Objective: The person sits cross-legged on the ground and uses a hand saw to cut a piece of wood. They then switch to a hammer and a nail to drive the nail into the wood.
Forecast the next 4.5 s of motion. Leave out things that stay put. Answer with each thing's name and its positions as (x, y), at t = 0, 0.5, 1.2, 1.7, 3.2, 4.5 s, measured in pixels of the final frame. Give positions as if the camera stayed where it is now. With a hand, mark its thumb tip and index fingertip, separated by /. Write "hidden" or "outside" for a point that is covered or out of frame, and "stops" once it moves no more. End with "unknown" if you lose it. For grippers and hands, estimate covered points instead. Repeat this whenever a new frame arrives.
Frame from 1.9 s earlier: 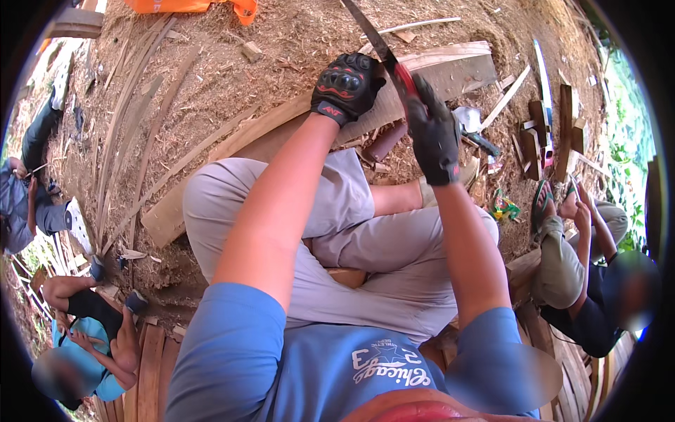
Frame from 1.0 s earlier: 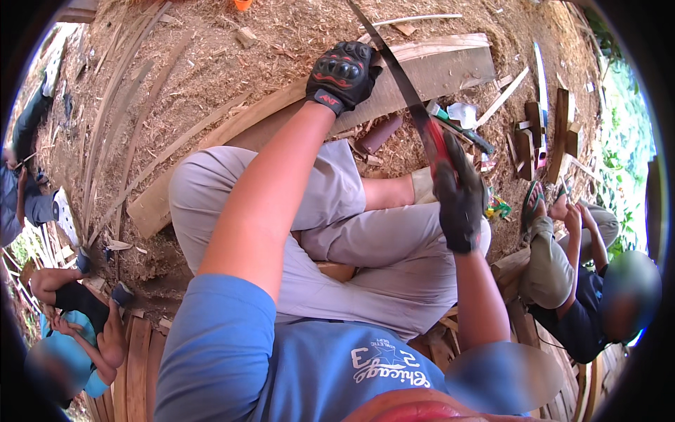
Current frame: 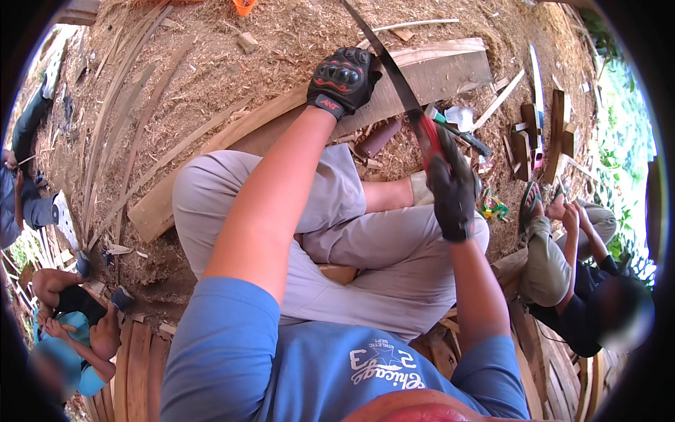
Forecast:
hand saw with red handle: (416, 114) (402, 82) (431, 154) (430, 126) (427, 163) (423, 165)
long curved wooden strip: (309, 94) (310, 94) (309, 92) (307, 93) (283, 101) (282, 99)
left hand: (377, 72)/(367, 61) (379, 76)/(369, 65) (377, 72)/(367, 61) (371, 75)/(361, 60) (347, 75)/(332, 68) (343, 73)/(328, 68)
right hand: (436, 155)/(439, 129) (419, 119)/(424, 97) (448, 201)/(454, 174) (439, 180)/(451, 147) (445, 229)/(455, 193) (428, 219)/(441, 185)

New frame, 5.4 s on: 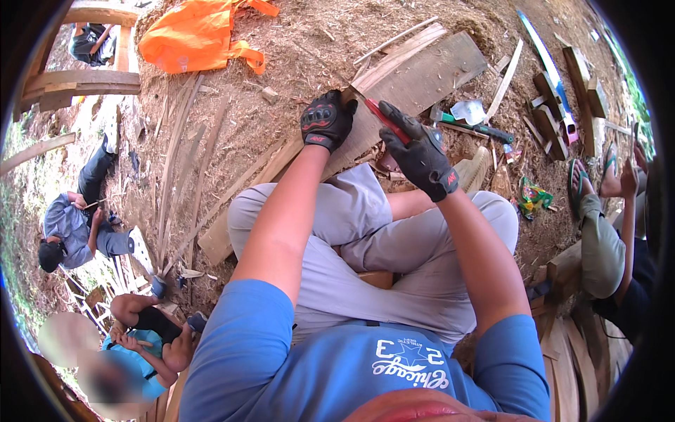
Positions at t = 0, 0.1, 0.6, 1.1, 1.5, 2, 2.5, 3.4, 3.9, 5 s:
hand saw with red handle: (366, 101) (375, 117) (359, 96) (370, 104) (413, 160) (389, 128) (355, 94) (399, 139) (403, 151) (390, 131)
right hand: (387, 134)/(386, 108) (401, 158)/(400, 128) (389, 133)/(389, 105) (395, 132)/(396, 106) (444, 210)/(447, 177) (417, 169)/(418, 140) (381, 126)/(382, 100) (425, 185)/(429, 154) (428, 203)/(430, 169) (417, 179)/(419, 148)

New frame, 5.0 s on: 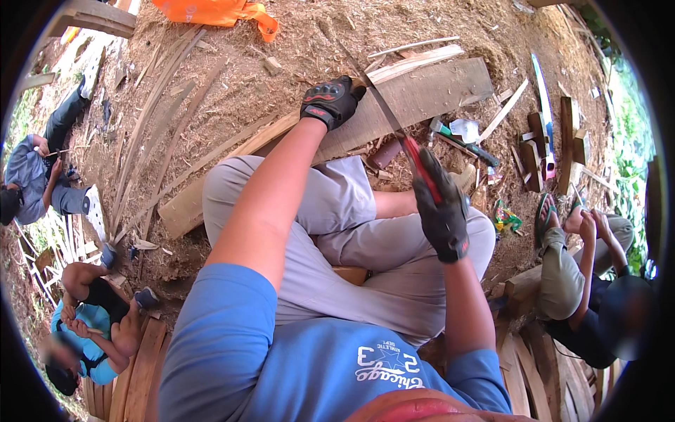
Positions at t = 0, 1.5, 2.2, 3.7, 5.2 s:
hand saw with red handle: (401, 132) (417, 153) (393, 120) (409, 160) (379, 92)
long curved wooden strip: (309, 112) (307, 112) (306, 113) (323, 104) (312, 110)
right hand: (418, 183)/(424, 155) (438, 208)/(445, 178) (413, 167)/(419, 137) (424, 216)/(433, 185) (383, 130)/(389, 102)

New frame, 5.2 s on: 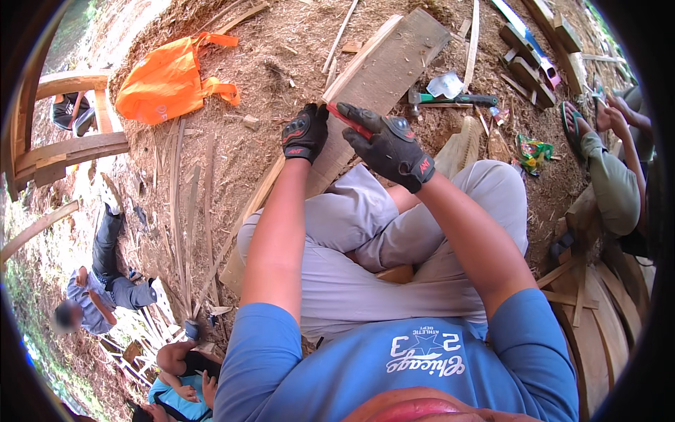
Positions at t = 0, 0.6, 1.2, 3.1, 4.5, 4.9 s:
hand saw with red handle: (327, 105) (332, 109) (346, 121) (380, 148) (337, 114) (395, 168)
long curved wooden strip: (298, 145) (299, 142) (300, 140) (306, 132) stops
right hand: (350, 135)/(342, 108) (358, 143)/(352, 112) (379, 160)/(372, 127) (418, 186)/(411, 151) (375, 146)/(369, 119) (423, 214)/(419, 178)

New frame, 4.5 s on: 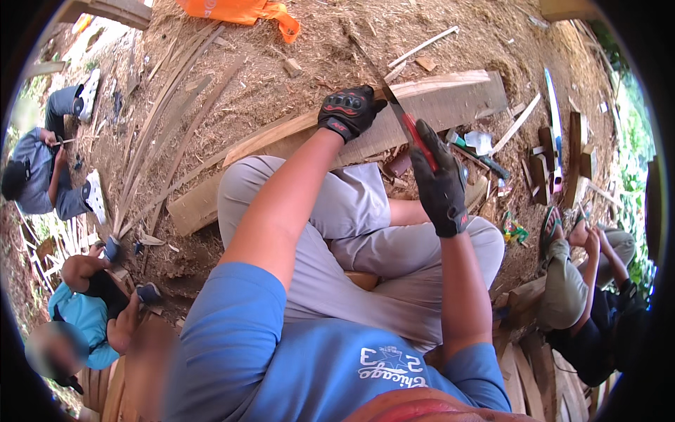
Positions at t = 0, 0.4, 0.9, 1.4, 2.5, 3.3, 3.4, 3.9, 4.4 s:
hand saw with red handle: (400, 112) (428, 187) (430, 204) (410, 136) (477, 272) (485, 303) (488, 300) (495, 266) (459, 252)
long curved wooden strip: (346, 108) (341, 106) (334, 106) (329, 103) (329, 93) (281, 135) (287, 126) (324, 86) (343, 109)
left hand: (381, 103)/(366, 99) (376, 101)/(360, 98) (372, 96)/(355, 94) (370, 95)/(354, 91) (369, 99)/(348, 82) (335, 165)/(301, 117) (338, 154)/(305, 104) (366, 94)/(356, 69) (377, 114)/(367, 91)
right hand: (417, 159)/(422, 134) (432, 237)/(443, 206) (430, 252)/(443, 222) (412, 184)/(422, 154) (464, 330)/(486, 305) (472, 352)/(498, 326) (475, 351)/(500, 325) (482, 327)/(506, 301) (453, 314)/(472, 287)

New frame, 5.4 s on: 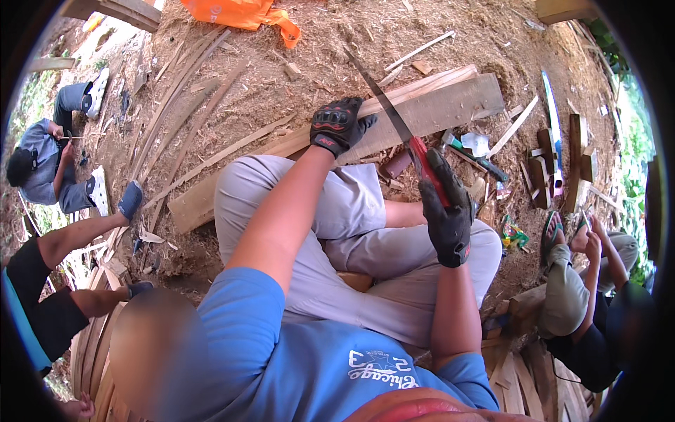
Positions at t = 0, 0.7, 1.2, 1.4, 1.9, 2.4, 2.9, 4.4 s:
hand saw with red handle: (405, 133) (420, 171) (421, 168) (419, 169) (408, 175) (443, 166) (423, 186) (431, 187)
long curved wooden strip: (343, 116) (343, 119) (343, 118) (344, 117) (345, 116) (344, 118) (370, 103) (370, 103)
thin pale wooden stick: (419, 50) (419, 50) (419, 50) (419, 50) (419, 50) (419, 50) (425, 48) (479, 148)
left hand: (372, 116)/(360, 103) (373, 116)/(359, 103) (372, 116)/(359, 104) (373, 117)/(360, 105) (373, 117)/(357, 106) (373, 118)/(359, 108) (402, 58)/(390, 54) (437, 96)/(433, 84)
right hand: (424, 185)/(432, 157) (436, 226)/(445, 195) (436, 226)/(444, 195) (433, 225)/(441, 196) (418, 230)/(427, 199) (453, 227)/(465, 197) (426, 244)/(439, 214) (426, 238)/(440, 205)

